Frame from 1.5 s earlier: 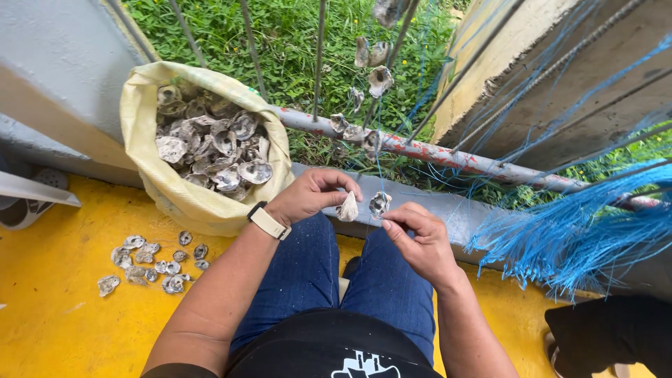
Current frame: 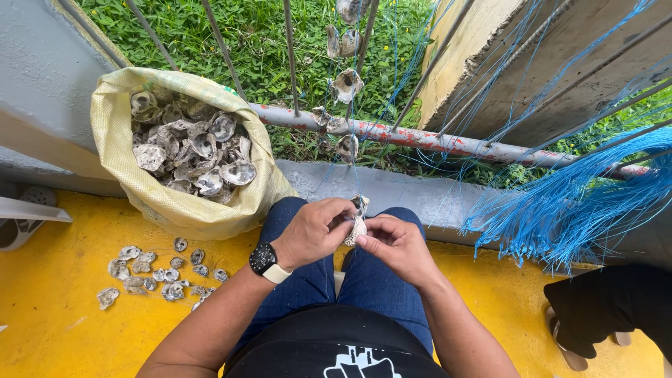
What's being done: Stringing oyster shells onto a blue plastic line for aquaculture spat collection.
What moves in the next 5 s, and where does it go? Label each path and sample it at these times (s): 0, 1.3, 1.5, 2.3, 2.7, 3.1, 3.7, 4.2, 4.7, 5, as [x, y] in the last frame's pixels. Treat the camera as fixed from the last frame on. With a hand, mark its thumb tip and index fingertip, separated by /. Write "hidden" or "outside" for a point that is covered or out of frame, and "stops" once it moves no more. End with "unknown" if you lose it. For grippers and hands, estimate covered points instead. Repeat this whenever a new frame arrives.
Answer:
small white oyster shell: [356, 231] [355, 242] [370, 247] [359, 231] [362, 225] [360, 228] [361, 212] [369, 205] [362, 218] [361, 223]
blue line strung with oyster shells: [348, 142] [358, 145] [350, 143] [357, 143] [368, 147] [363, 145] [358, 154] [384, 156] [351, 143] [379, 143]
left hand: [348, 225]/[351, 214] [364, 217]/[361, 212] [360, 213]/[362, 211] [359, 219]/[362, 210] [364, 215]/[363, 208] [356, 220]/[365, 209] [357, 213]/[358, 210] [352, 221]/[359, 216] [358, 209]/[358, 205] [359, 216]/[357, 213]
right hand: [362, 239]/[357, 228] [370, 222]/[365, 217] [370, 218]/[368, 217] [369, 219]/[368, 215] [374, 218]/[371, 217] [372, 215]/[368, 210] [370, 216]/[369, 215] [376, 209]/[376, 214] [366, 212]/[365, 212] [367, 214]/[367, 215]

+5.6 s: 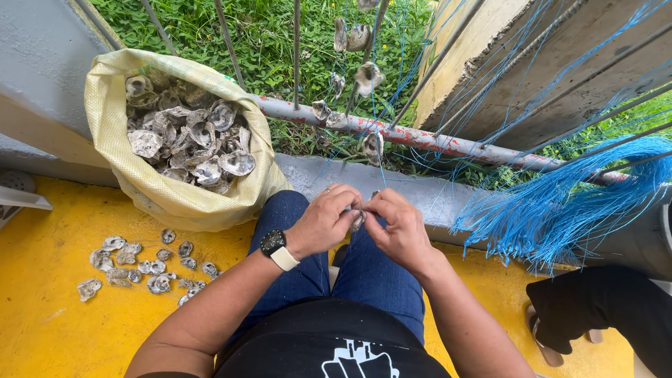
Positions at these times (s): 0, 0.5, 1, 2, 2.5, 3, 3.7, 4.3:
small white oyster shell: [357, 222] [362, 221] [359, 212] [348, 247] hidden hidden hidden hidden
blue line strung with oyster shells: [373, 140] [358, 153] [378, 153] [382, 112] [332, 84] [335, 43] stops
left hand: [356, 214]/[356, 210] [360, 211]/[361, 205] [356, 214]/[351, 212] [351, 232]/[344, 235] [318, 183]/[315, 184] [313, 197]/[310, 182] [352, 69]/[358, 61] outside
right hand: [366, 213]/[364, 206] [369, 209]/[365, 209] [365, 218]/[363, 214] [357, 226]/[363, 225] [361, 218]/[365, 204] [359, 230]/[362, 219] [356, 237]/[359, 230] [354, 238]/[357, 232]

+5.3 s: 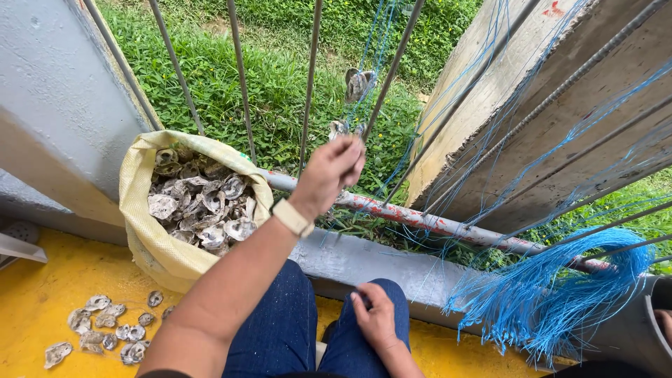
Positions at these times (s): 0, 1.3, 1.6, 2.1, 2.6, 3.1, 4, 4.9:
single blue plastic line: [357, 110] [291, 337] [335, 277] [330, 279] [333, 277] [350, 276] [354, 255] [358, 254]
gray cupped oyster shell: hidden hidden hidden hidden hidden hidden [287, 201] [342, 248]
left hand: [358, 147]/[360, 159] [302, 271]/[305, 273] [315, 275]/[318, 271] [321, 284]/[321, 280] [278, 231]/[280, 232] [191, 157]/[206, 153] [276, 200]/[280, 197] [339, 252]/[347, 251]
right hand: [355, 293]/[357, 287] [430, 267]/[439, 253] [346, 275]/[343, 264] [337, 293]/[335, 276] [337, 284]/[337, 281] [351, 281]/[351, 278] [354, 262]/[353, 257] [360, 257]/[360, 255]

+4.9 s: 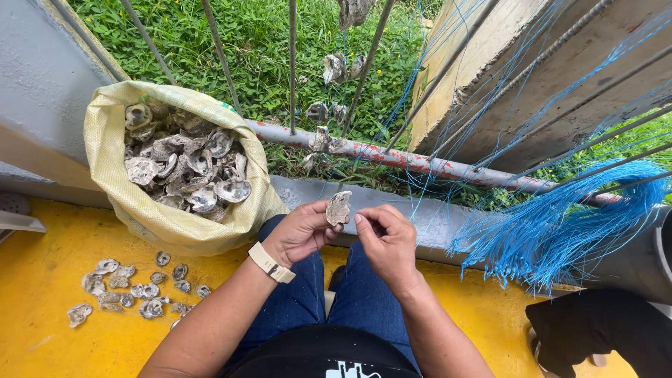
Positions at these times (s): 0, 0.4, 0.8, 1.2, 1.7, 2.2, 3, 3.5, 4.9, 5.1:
single blue plastic line: [355, 215] [354, 211] [355, 212] [355, 214] [357, 215] [371, 200] [371, 204] [367, 207] [363, 227] [363, 227]
gray cupped oyster shell: [338, 209] [338, 211] [338, 213] [339, 212] [347, 213] [355, 223] [360, 233] [362, 236] [360, 222] [360, 222]
left hand: [334, 213]/[343, 211] [335, 216]/[345, 212] [336, 217]/[344, 214] [336, 217]/[343, 213] [340, 214]/[344, 205] [339, 219]/[342, 208] [354, 230]/[356, 222] [356, 233]/[359, 227] [352, 232]/[351, 220] [353, 234]/[352, 222]
right hand: [358, 218]/[357, 215] [355, 216]/[356, 214] [356, 216]/[358, 214] [357, 218]/[358, 218] [359, 221]/[359, 219] [362, 227]/[357, 220] [367, 234]/[361, 227] [370, 234]/[365, 229] [366, 228]/[367, 228] [365, 227]/[368, 227]

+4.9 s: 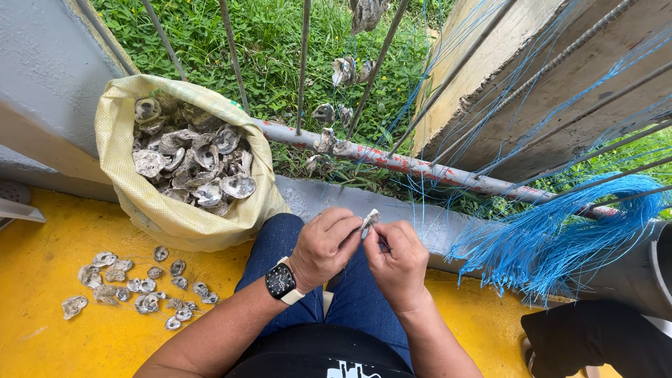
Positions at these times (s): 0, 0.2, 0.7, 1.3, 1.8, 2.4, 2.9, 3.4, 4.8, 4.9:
single blue plastic line: [370, 228] [369, 227] [368, 229] [368, 228] [370, 223] [353, 220] [349, 226] [367, 227] [374, 218] [373, 218]
gray cupped oyster shell: [369, 222] [368, 222] [367, 221] [367, 224] [360, 218] [219, 141] [199, 142] stops
left hand: [359, 232]/[359, 220] [360, 234]/[360, 222] [357, 231]/[357, 221] [359, 237]/[358, 224] [349, 228]/[349, 218] [229, 165]/[203, 146] [340, 239]/[340, 233] [217, 131]/[223, 131] [186, 149]/[177, 138] [160, 125]/[157, 124]
right hand: [372, 228]/[374, 229] [372, 228]/[375, 228] [371, 227]/[374, 229] [370, 230]/[371, 231] [370, 226]/[373, 227] [353, 228]/[351, 226] [354, 234]/[349, 237] [369, 235]/[366, 235] [371, 232]/[368, 227] [374, 231]/[370, 226]

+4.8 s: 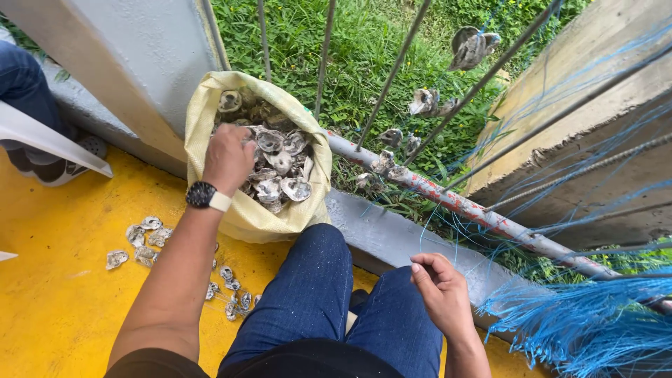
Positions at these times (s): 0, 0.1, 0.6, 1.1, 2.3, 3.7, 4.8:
single blue plastic line: [419, 254] [418, 253] [418, 254] [416, 255] [420, 256] [405, 251] [417, 241]
small pale oyster shell: hidden hidden hidden hidden [235, 103] [387, 229] [397, 244]
left hand: [255, 145]/[249, 134] [236, 118]/[233, 117] [217, 101]/[218, 99] [213, 110]/[215, 106] [221, 103]/[224, 106] [375, 228]/[386, 222] [389, 246]/[391, 237]
right hand: [413, 268]/[410, 261] [416, 267]/[413, 260] [413, 266]/[412, 261] [410, 270]/[410, 266] [415, 269]/[415, 265] [403, 256]/[405, 252] [405, 262]/[417, 239]

